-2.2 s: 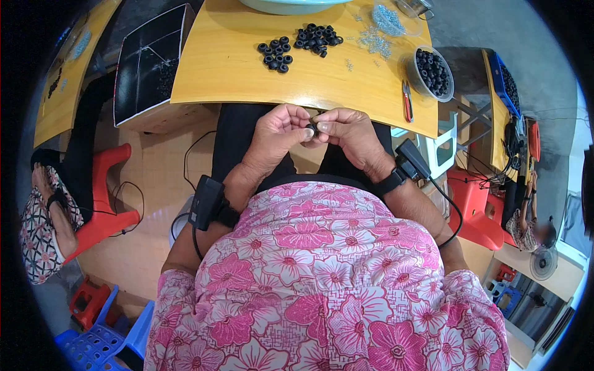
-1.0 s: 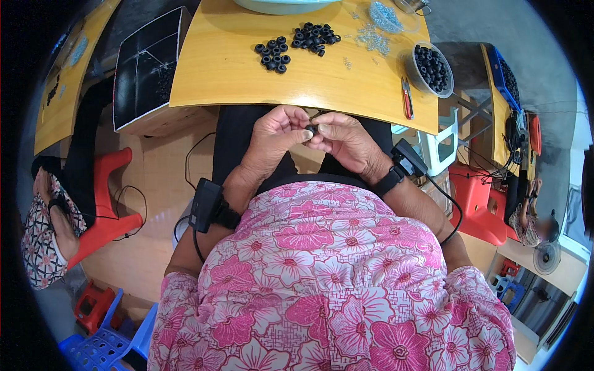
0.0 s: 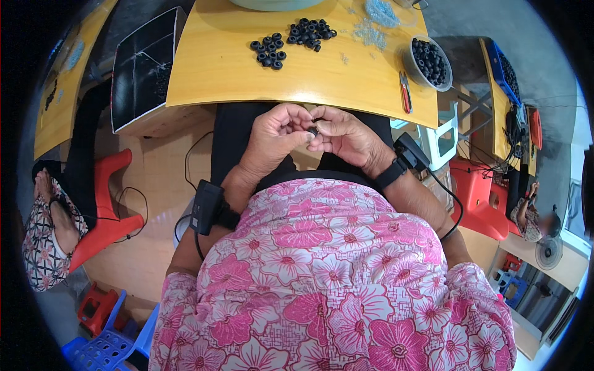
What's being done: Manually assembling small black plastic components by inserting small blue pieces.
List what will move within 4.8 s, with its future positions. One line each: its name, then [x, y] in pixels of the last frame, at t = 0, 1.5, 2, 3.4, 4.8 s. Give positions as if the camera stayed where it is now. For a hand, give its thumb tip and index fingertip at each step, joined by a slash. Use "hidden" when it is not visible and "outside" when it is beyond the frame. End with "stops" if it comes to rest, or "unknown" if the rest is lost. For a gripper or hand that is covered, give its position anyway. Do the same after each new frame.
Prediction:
right hand: [322, 123]/[311, 118] [323, 129]/[311, 136] [315, 135]/[308, 125] [313, 135]/[309, 130] [322, 127]/[313, 131]

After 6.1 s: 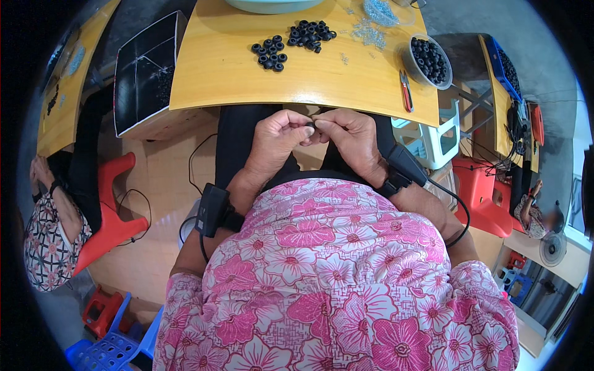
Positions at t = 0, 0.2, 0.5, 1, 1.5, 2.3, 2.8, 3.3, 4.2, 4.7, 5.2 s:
left hand: [309, 129]/[311, 123] [309, 130]/[309, 123] [308, 131]/[310, 124] [308, 130]/[311, 123] [308, 129]/[310, 122] [308, 130]/[309, 122] [308, 130]/[310, 123] [311, 136]/[312, 126] [320, 138]/[322, 113] [315, 130]/[320, 112] [316, 125]/[319, 109]

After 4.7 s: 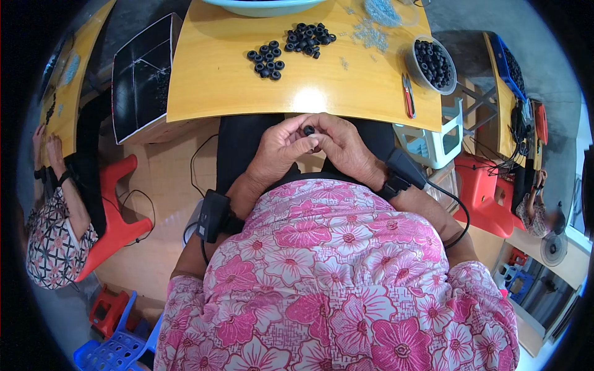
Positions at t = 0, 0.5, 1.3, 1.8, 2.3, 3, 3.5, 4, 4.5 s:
black plastic ring component: [308, 131] [307, 129] [312, 124] [311, 123] [307, 121] [301, 126] [380, 76] hidden hidden
left hand: [315, 140]/[320, 120] [315, 135]/[319, 117] [306, 130]/[315, 116] [307, 125]/[314, 116] [313, 128]/[316, 113] [305, 129]/[309, 120] [300, 132]/[308, 122] [298, 132]/[307, 120] [305, 129]/[314, 117]
right hand: [314, 139]/[305, 129] [314, 134]/[305, 126] [326, 117]/[313, 125] [326, 115]/[313, 123] [312, 126]/[301, 122] [303, 129]/[297, 128] [378, 83]/[377, 74] [436, 67]/[443, 59] [347, 78]/[343, 68]

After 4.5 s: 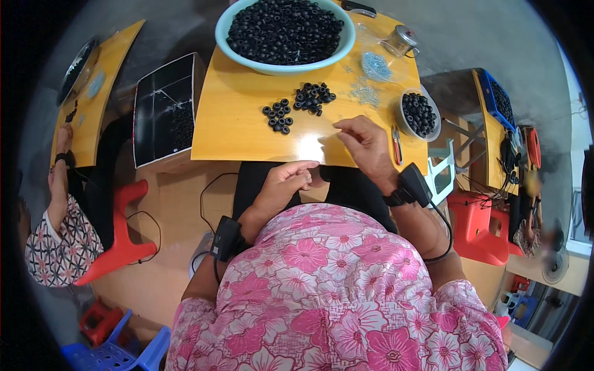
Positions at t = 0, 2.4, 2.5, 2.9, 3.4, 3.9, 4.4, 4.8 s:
black plastic ring component: [285, 130] [303, 165] [303, 166] [302, 165] [306, 166] [305, 171] [304, 168] [300, 169]
tiny pale blue piece: hidden [343, 120] [343, 121] [331, 136] [313, 160] hidden hidden hidden
right hand: [344, 133]/[341, 124] [347, 127]/[351, 125] [348, 127]/[351, 125] [351, 132]/[353, 127] [320, 163]/[321, 154] [319, 170]/[312, 162] [315, 168]/[312, 163] [314, 172]/[308, 166]

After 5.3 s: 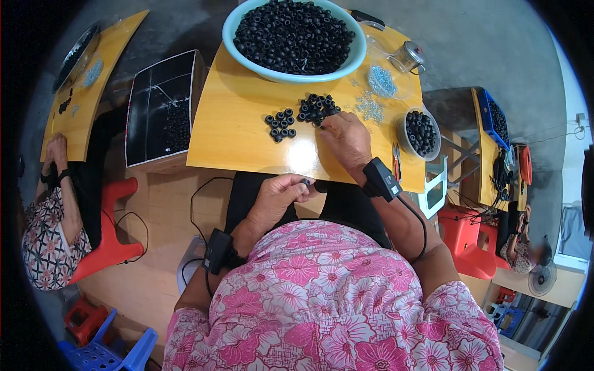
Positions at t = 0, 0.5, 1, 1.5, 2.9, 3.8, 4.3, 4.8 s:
small black plastic insert: [319, 124] [320, 132] [321, 139] [322, 147] [308, 180] stops
right hand: [326, 132]/[326, 126] [323, 136]/[323, 134] [324, 141]/[324, 141] [324, 150]/[321, 144] [314, 178]/[311, 173] [313, 181]/[309, 176] stops

